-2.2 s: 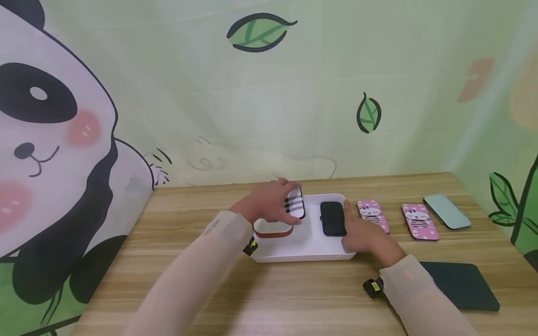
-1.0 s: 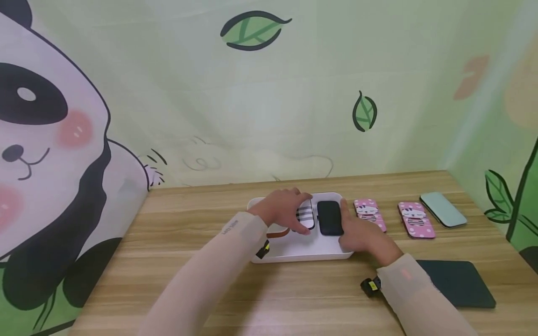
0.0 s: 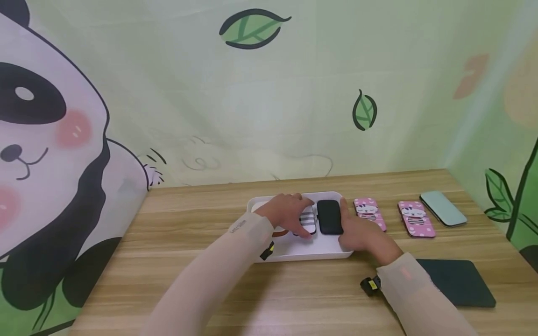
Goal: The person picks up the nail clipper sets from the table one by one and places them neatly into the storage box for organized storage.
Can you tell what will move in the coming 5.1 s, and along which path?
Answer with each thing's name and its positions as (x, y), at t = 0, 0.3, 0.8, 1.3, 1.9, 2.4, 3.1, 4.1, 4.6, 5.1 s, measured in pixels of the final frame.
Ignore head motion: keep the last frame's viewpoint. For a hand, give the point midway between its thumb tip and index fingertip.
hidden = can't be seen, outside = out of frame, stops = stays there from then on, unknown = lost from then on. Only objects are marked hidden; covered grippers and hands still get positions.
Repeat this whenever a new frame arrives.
left hand: (306, 216) (307, 218) (306, 220) (305, 218) (304, 219) (303, 215) (296, 208) (284, 198) (277, 191) (271, 192)

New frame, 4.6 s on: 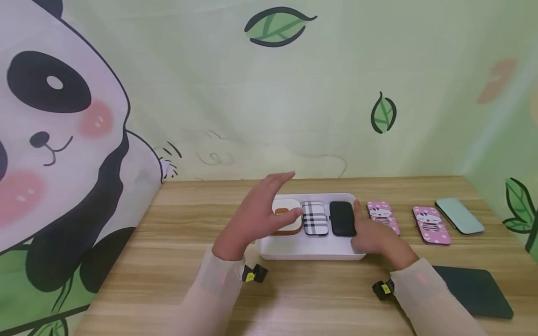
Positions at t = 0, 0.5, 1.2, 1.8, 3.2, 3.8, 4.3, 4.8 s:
left hand: (294, 190) (290, 190) (286, 193) (287, 194) (284, 202) (277, 190) (269, 186) (268, 196)
right hand: (345, 215) (345, 216) (344, 215) (347, 207) (332, 197) stops

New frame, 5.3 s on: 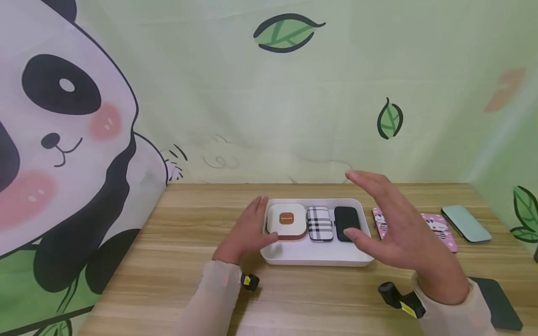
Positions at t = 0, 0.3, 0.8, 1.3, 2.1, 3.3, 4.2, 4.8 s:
large dark green nail clipper case: (496, 301) (496, 301) (496, 301) (496, 301) (496, 301) (496, 301) (496, 301) (462, 302)

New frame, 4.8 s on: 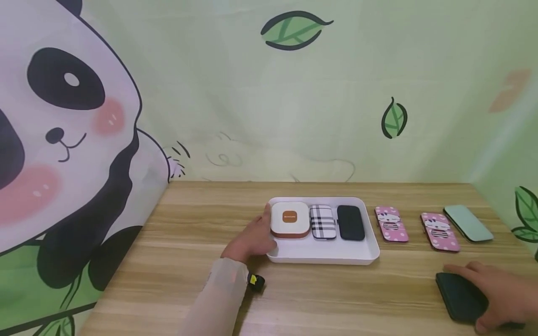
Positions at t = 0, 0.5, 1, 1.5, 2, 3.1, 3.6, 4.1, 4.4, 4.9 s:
large dark green nail clipper case: (479, 299) (468, 291) (446, 272) (430, 254) (413, 238) (371, 213) (349, 211) (324, 213) (311, 216) (303, 218)
right hand: (438, 286) (429, 280) (413, 261) (403, 247) (388, 231) (353, 210) (334, 208) (311, 208) (301, 212) (292, 214)

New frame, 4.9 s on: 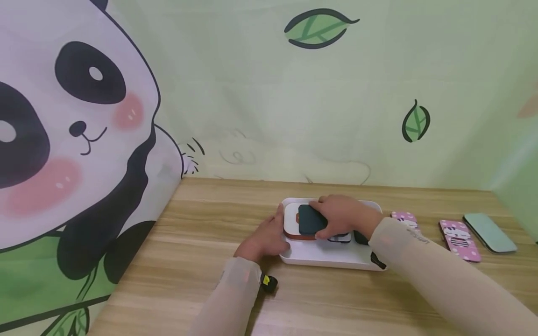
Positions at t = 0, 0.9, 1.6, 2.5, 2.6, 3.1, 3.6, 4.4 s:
large dark green nail clipper case: (319, 220) (306, 218) stops
right hand: (306, 215) (293, 213) (291, 212) (293, 210) (296, 209) (314, 202) (338, 196) (374, 200)

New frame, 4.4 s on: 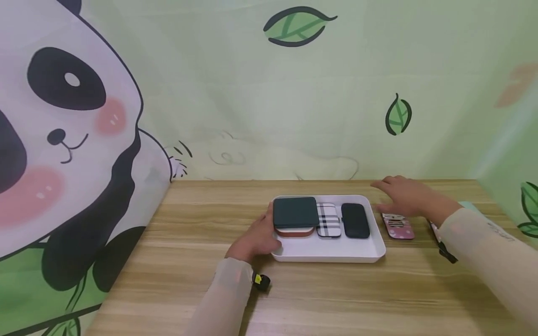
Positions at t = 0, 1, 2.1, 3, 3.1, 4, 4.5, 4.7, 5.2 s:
pink cartoon nail clipper case: (397, 222) (396, 221) (395, 221) (395, 208) (395, 207) (380, 203) (365, 207) (360, 210) (355, 218)
right hand: (362, 195) (375, 216) (373, 221) (374, 206) (373, 205) (359, 201) (347, 204) (342, 207) (337, 213)

